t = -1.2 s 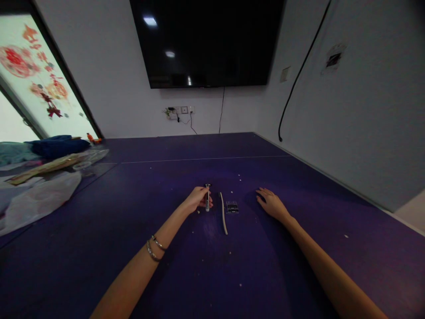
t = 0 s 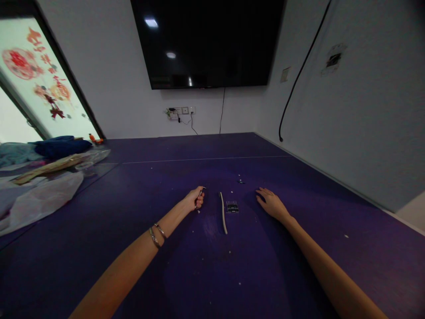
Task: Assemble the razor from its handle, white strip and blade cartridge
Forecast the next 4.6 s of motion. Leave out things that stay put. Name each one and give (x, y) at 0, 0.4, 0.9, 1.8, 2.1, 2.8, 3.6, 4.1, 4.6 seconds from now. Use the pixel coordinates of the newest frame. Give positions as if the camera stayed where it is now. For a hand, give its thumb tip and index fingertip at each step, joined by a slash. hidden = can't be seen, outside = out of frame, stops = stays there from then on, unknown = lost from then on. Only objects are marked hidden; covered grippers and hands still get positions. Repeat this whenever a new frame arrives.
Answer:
silver and black razor handle: (199, 197) (197, 196) (201, 194) (209, 193) (210, 194) (214, 192) (217, 193) (219, 194) (220, 195)
white strip (toothbrush): (223, 213) (223, 213) (223, 213) (224, 213) (222, 211) (250, 181) (252, 185) stops
left hand: (203, 187)/(202, 195) (201, 185)/(201, 193) (203, 187)/(208, 189) (214, 190)/(212, 188) (214, 191)/(212, 190) (218, 193)/(215, 192) (221, 195)/(220, 194) (223, 196)/(221, 195) (224, 197)/(222, 196)
right hand: (257, 197)/(256, 191) (258, 197)/(256, 191) (258, 197)/(256, 191) (221, 217)/(228, 222) (224, 216)/(227, 222) (258, 184)/(251, 180) (258, 187)/(250, 184) stops

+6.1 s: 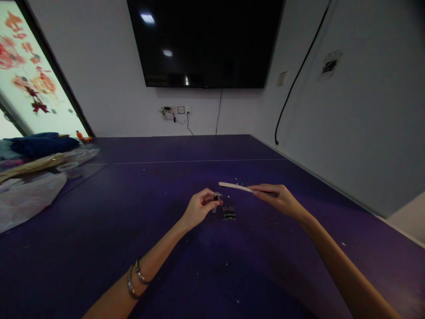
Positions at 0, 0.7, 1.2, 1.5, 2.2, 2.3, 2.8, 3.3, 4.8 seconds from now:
white strip (toothbrush): (246, 189) (244, 194) (250, 192) (243, 196) (252, 192) (245, 194) (245, 195) (248, 179) (230, 224)
right hand: (256, 194)/(247, 190) (256, 196)/(248, 191) (258, 195)/(250, 190) (253, 198)/(245, 194) (259, 196)/(251, 191) (255, 198)/(246, 193) (253, 198)/(245, 193) (256, 186)/(248, 181) (233, 237)/(231, 219)

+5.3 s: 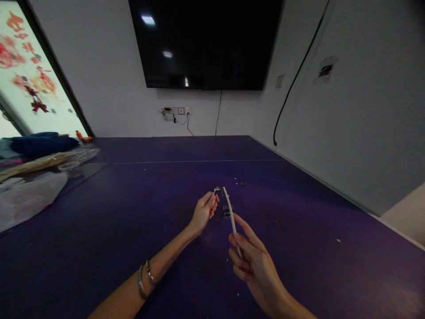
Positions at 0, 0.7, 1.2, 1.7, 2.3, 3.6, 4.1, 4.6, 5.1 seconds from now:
silver and black razor handle: (212, 199) (212, 203) (212, 203) (216, 203) (217, 206) (219, 204) (219, 206) (220, 212) (219, 215)
white strip (toothbrush): (232, 218) (224, 228) (250, 186) (243, 191) (247, 192) (244, 194) (242, 199) (245, 192) (242, 196)
left hand: (216, 195)/(218, 203) (217, 196)/(220, 202) (218, 197)/(216, 203) (220, 198)/(222, 201) (222, 198)/(223, 202) (223, 201)/(225, 206) stops
right hand: (234, 234)/(232, 216) (228, 242)/(225, 225) (252, 182)/(258, 199) (247, 186)/(250, 199) (248, 187)/(254, 199) (246, 191)/(262, 203) (244, 195)/(260, 206) (248, 193)/(258, 202) (246, 194)/(255, 202)

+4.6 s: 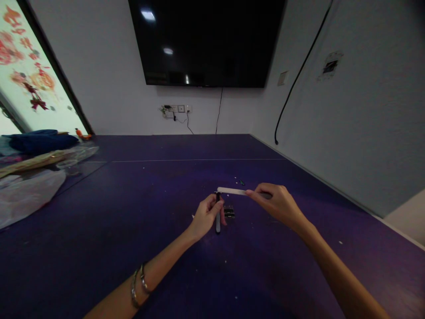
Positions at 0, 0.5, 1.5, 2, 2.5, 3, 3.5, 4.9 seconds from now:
silver and black razor handle: (218, 213) (218, 215) (212, 205) (214, 206) (217, 210) (218, 213) (215, 211) (210, 214)
white strip (toothbrush): (245, 192) (242, 196) (235, 199) (234, 220) (233, 220) (226, 228) (225, 229) (256, 194)
right hand: (248, 193)/(258, 203) (246, 194)/(255, 202) (237, 206)/(236, 217) (234, 231)/(230, 240) (231, 232)/(227, 240) (227, 236)/(222, 246) (227, 242)/(220, 248) (259, 193)/(259, 204)

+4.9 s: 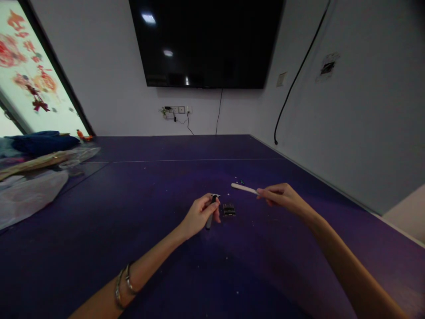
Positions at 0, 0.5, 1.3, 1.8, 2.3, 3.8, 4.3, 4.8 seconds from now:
silver and black razor handle: (211, 212) (216, 206) (216, 204) (206, 195) (206, 196) (206, 200) stops
white strip (toothbrush): (256, 192) (250, 201) (246, 200) (246, 186) (224, 234) stops
left hand: (220, 202)/(220, 205) (224, 204)/(227, 204) (222, 202)/(225, 204) (211, 190)/(212, 189) (211, 189)/(211, 188) (212, 193)/(212, 193) stops
right hand: (259, 191)/(259, 202) (253, 201)/(261, 212) (248, 199)/(250, 206) (247, 191)/(244, 195) (223, 227)/(225, 236) (231, 210)/(227, 211) stops

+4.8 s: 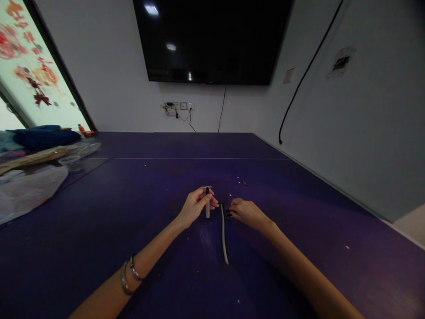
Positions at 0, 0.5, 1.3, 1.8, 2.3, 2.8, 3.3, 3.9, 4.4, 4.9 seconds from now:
silver and black razor handle: (208, 202) (207, 202) (208, 203) (208, 204) (207, 203) (206, 202) (206, 203) (217, 206) (221, 214) (221, 214)
dark blade cartridge: (230, 211) (230, 211) (230, 211) (229, 211) (230, 210) (226, 201) (228, 195) (226, 191) (222, 196) (221, 197)
left hand: (214, 195)/(214, 195) (213, 195)/(213, 195) (213, 196)/(214, 196) (213, 196)/(214, 196) (214, 196)/(214, 196) (213, 194)/(212, 195) (213, 195)/(213, 194) (220, 204)/(220, 198) (228, 215)/(225, 210) (228, 215)/(224, 211)
right hand: (231, 212)/(231, 214) (231, 212)/(231, 214) (231, 212)/(230, 214) (233, 211)/(230, 212) (233, 209)/(230, 212) (231, 200)/(229, 201) (232, 199)/(227, 195) (232, 195)/(230, 191) (228, 199)/(225, 194) (228, 199)/(224, 195)

